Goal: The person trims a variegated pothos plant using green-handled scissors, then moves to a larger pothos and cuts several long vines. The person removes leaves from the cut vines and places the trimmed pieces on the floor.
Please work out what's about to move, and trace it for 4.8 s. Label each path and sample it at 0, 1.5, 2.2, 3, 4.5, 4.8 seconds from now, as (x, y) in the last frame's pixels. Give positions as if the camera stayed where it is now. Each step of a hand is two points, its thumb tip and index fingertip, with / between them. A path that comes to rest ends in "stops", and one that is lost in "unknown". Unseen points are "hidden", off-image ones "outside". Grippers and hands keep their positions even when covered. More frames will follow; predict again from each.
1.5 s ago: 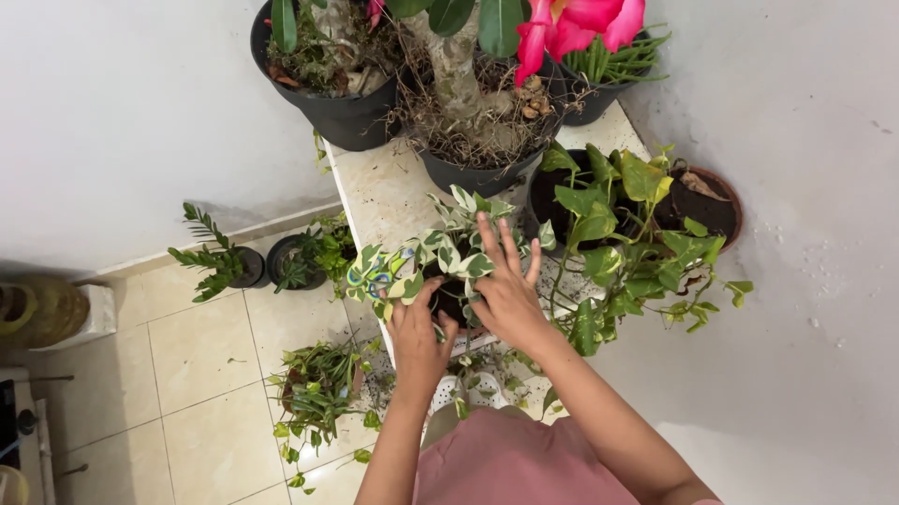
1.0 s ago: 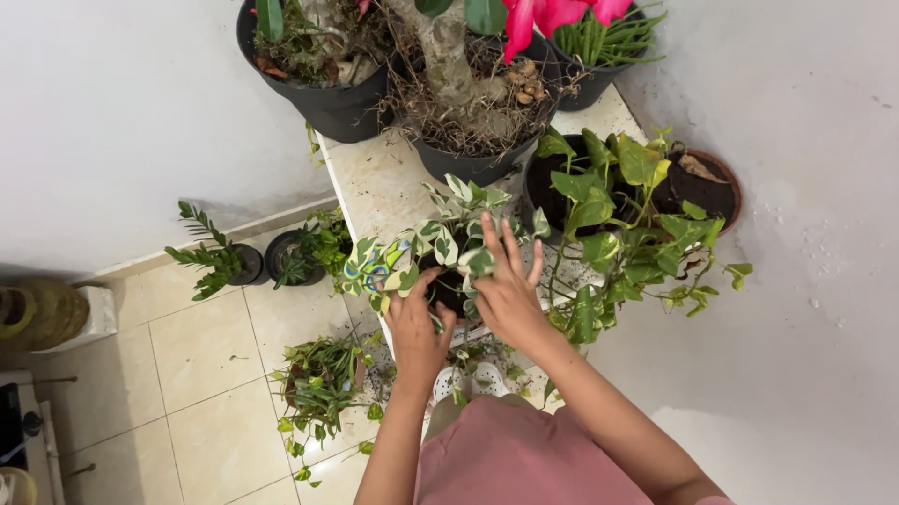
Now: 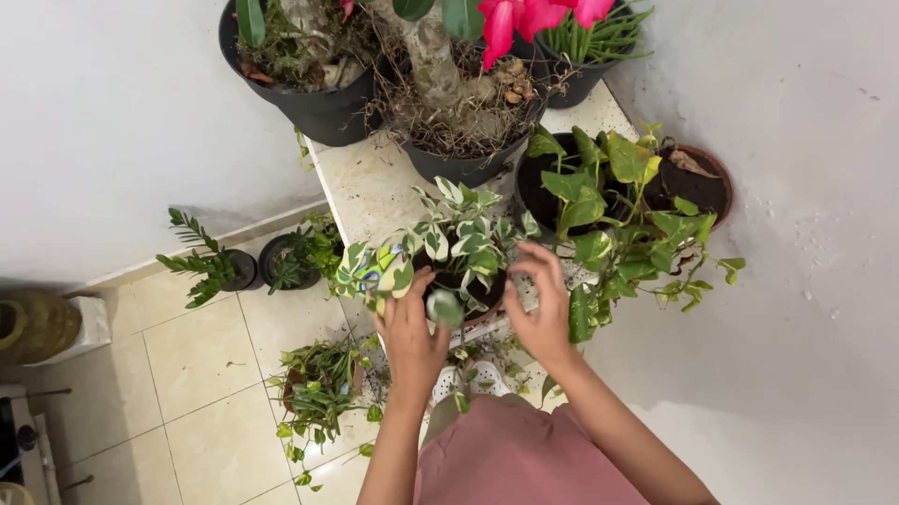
left hand: (440, 312)/(431, 281) (456, 304)/(466, 292) (450, 312)/(462, 297) (459, 316)/(463, 286) (433, 270)/(440, 247) (433, 275)/(444, 235)
right hand: (509, 280)/(506, 269) (492, 294)/(478, 269) (489, 284)/(470, 252) (473, 288)/(468, 257) (498, 268)/(486, 246) (508, 263)/(503, 243)

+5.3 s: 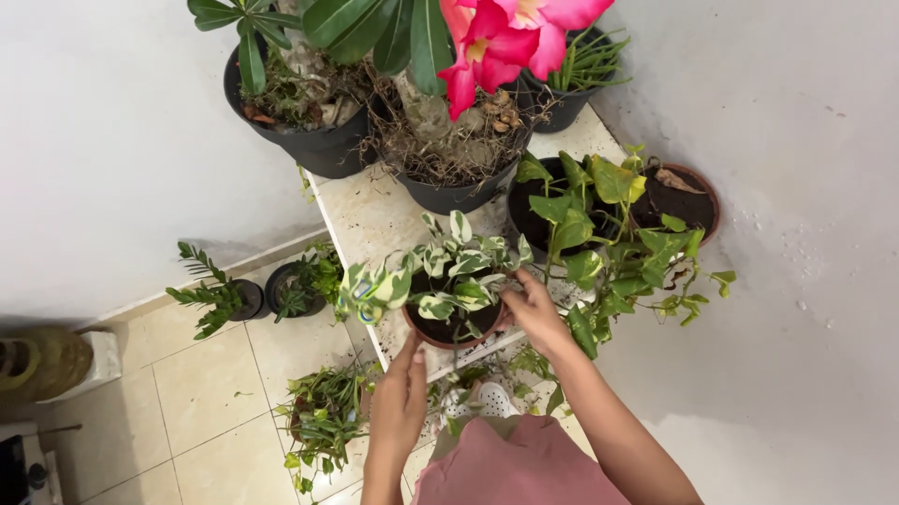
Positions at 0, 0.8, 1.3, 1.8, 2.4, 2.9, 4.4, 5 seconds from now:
variegated pothos in terracotta pot: (455, 292) (441, 286) stops
left hand: (423, 354)/(415, 327) (393, 265)/(398, 249) (458, 354)/(448, 319) (431, 317)/(419, 322) (430, 318)/(417, 327) (429, 316)/(418, 328) (434, 299)/(425, 295) (434, 299)/(428, 291)
right hand: (501, 294)/(515, 268) (474, 371)/(475, 336) (484, 330)/(466, 309) (482, 343)/(473, 348) (471, 344)/(486, 350) (471, 340)/(484, 351) (486, 316)/(482, 301) (483, 328)/(478, 309)

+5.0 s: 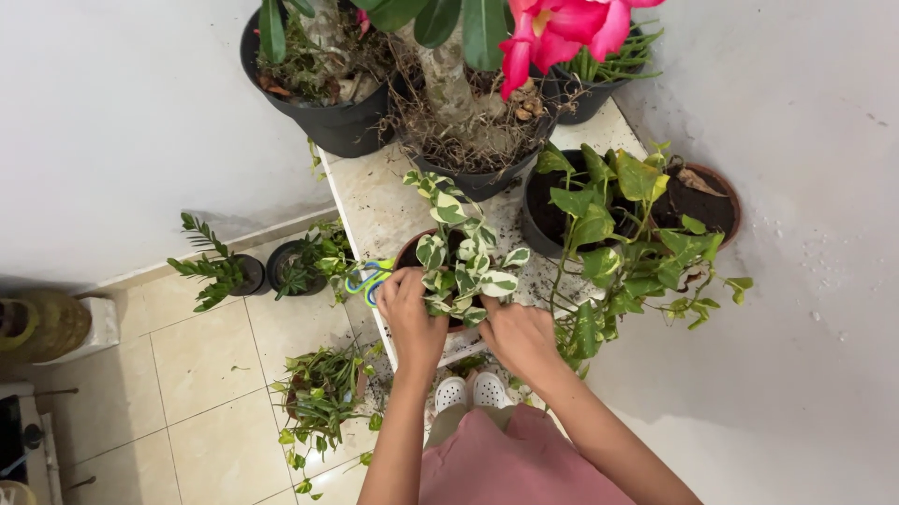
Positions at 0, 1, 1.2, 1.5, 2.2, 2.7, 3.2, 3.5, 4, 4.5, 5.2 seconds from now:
green-handled scissors: (375, 276) (375, 276) (375, 276) (375, 276) (375, 276) (384, 288) (365, 330) (386, 379) (440, 368) (549, 345) (532, 363)
left hand: (444, 291)/(439, 283) (526, 313)/(516, 273) (514, 293)/(513, 286) (485, 312)/(488, 309) (346, 306)/(331, 294) (387, 292)/(369, 280) (350, 367)/(358, 356) (379, 404)/(390, 381) (430, 388)/(431, 359) (508, 283)/(514, 263) (474, 269)/(471, 258)
right hand: (492, 323)/(488, 303) (520, 311)/(516, 299) (542, 273)/(537, 251) (515, 259)/(514, 253) (549, 276)/(550, 244) (517, 340)/(503, 330) (457, 378)/(445, 375) (407, 405)/(386, 382) (439, 401)/(426, 357) (534, 373)/(535, 338) (538, 395)/(509, 363)

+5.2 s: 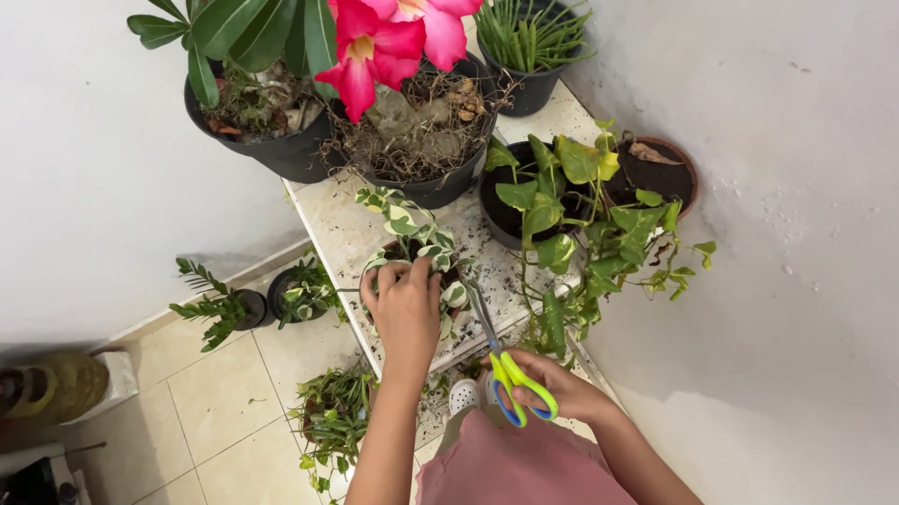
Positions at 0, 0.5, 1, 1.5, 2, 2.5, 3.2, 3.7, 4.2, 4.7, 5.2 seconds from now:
green-handled scissors: (501, 362) (483, 368) (476, 361) (472, 361) (469, 358) (475, 368) (476, 358) (470, 350) (463, 343) (479, 363) (514, 341)
small variegated leaf cutting: hidden hidden hidden hidden hidden hidden hidden hidden hidden (402, 267) (330, 367)
left hand: (436, 277)/(432, 266) (430, 282)/(418, 273) (430, 290)/(423, 282) (431, 291)/(421, 285) (429, 292)/(421, 282) (433, 287)/(420, 271) (441, 276)/(432, 261) (437, 274)/(423, 258) (437, 275)/(424, 259) (414, 282)/(397, 266) (340, 379)/(325, 374)
right hand: (510, 393)/(484, 364) (484, 408)/(475, 364) (476, 383)/(464, 374) (472, 377)/(456, 373) (466, 373)/(457, 372) (487, 384)/(456, 377) (498, 353)/(451, 366) (491, 351)/(450, 363) (472, 348)/(440, 357) (481, 387)/(458, 380) (502, 359)/(516, 317)

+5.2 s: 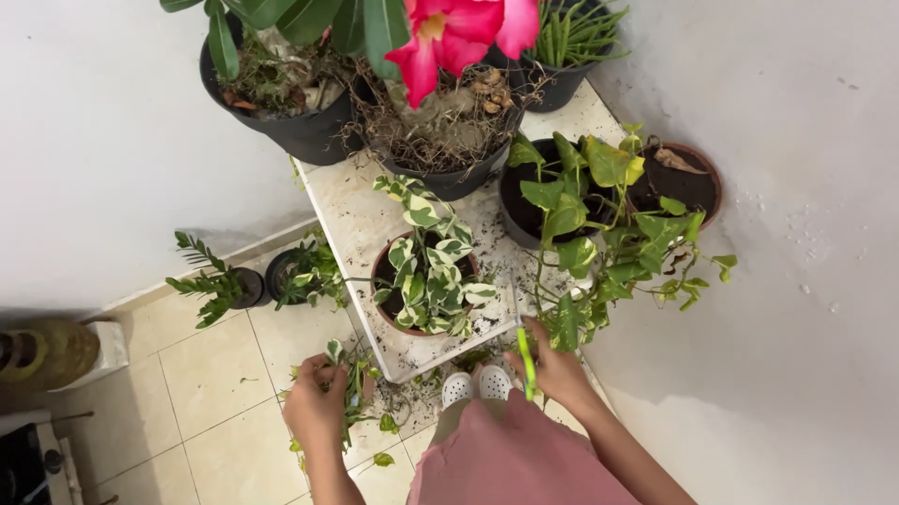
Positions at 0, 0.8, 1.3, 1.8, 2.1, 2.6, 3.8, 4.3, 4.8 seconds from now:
variegated pothos in terracotta pot: (426, 281) (426, 281) (426, 281) (426, 281) (428, 283) (413, 267) (366, 215) stops
green-handled scissors: (523, 341) (484, 295) (484, 295) (484, 295) (484, 295) (484, 295) (484, 295) (495, 298) (573, 349)
left hand: (342, 368)/(327, 361) (401, 326)/(365, 289) (410, 329)/(390, 303) (414, 331)/(388, 299) (386, 336)/(370, 316) (375, 319)/(379, 301) (395, 278)/(387, 264) (476, 313)/(477, 298) (511, 227)/(489, 213)
right hand: (508, 359)/(524, 317) (506, 285)/(486, 265) (508, 299)/(480, 286) (494, 301)/(477, 298) (492, 300)/(500, 279) (470, 294)/(462, 298) (457, 292)/(455, 270) (489, 326)/(498, 282) (555, 383)/(562, 341)

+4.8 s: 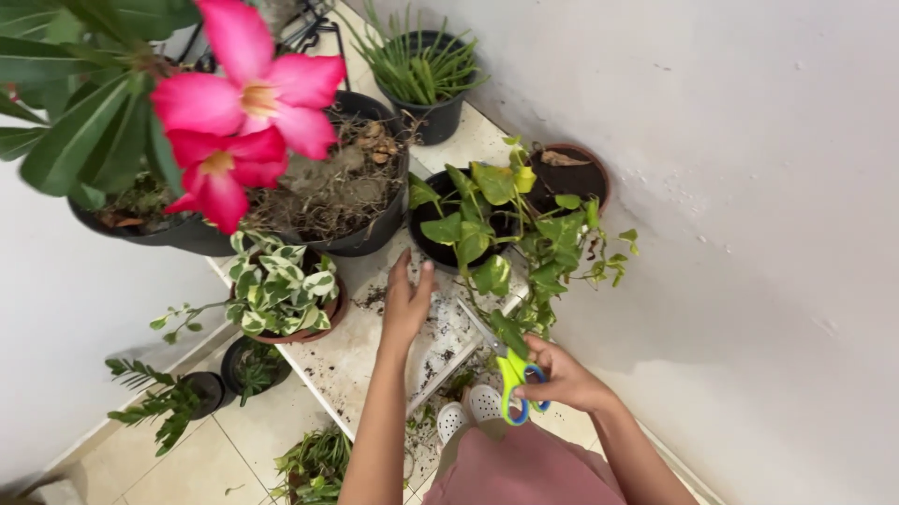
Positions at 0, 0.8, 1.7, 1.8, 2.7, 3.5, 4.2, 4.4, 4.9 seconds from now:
green-handled scissors: (511, 365) (572, 347) (556, 371) (564, 367) (585, 330) (521, 281) (557, 259) (577, 281) (590, 323)
large green pothos in black pot: (464, 220) (427, 253) stops
left hand: (428, 262)/(408, 252) (390, 284)/(394, 282) (418, 380)/(425, 374) (413, 383)/(420, 374) (499, 340)/(492, 346) (452, 396)/(456, 369) (478, 370)/(484, 355) (493, 322)/(485, 289) (509, 346)/(512, 381)
right hand: (518, 394)/(513, 352) (564, 376)/(565, 342) (573, 389)/(554, 361) (605, 373)/(565, 369) (570, 362)/(568, 342) (497, 308)/(498, 283) (535, 284)/(529, 262) (546, 308)/(543, 285) (572, 343)/(549, 325)

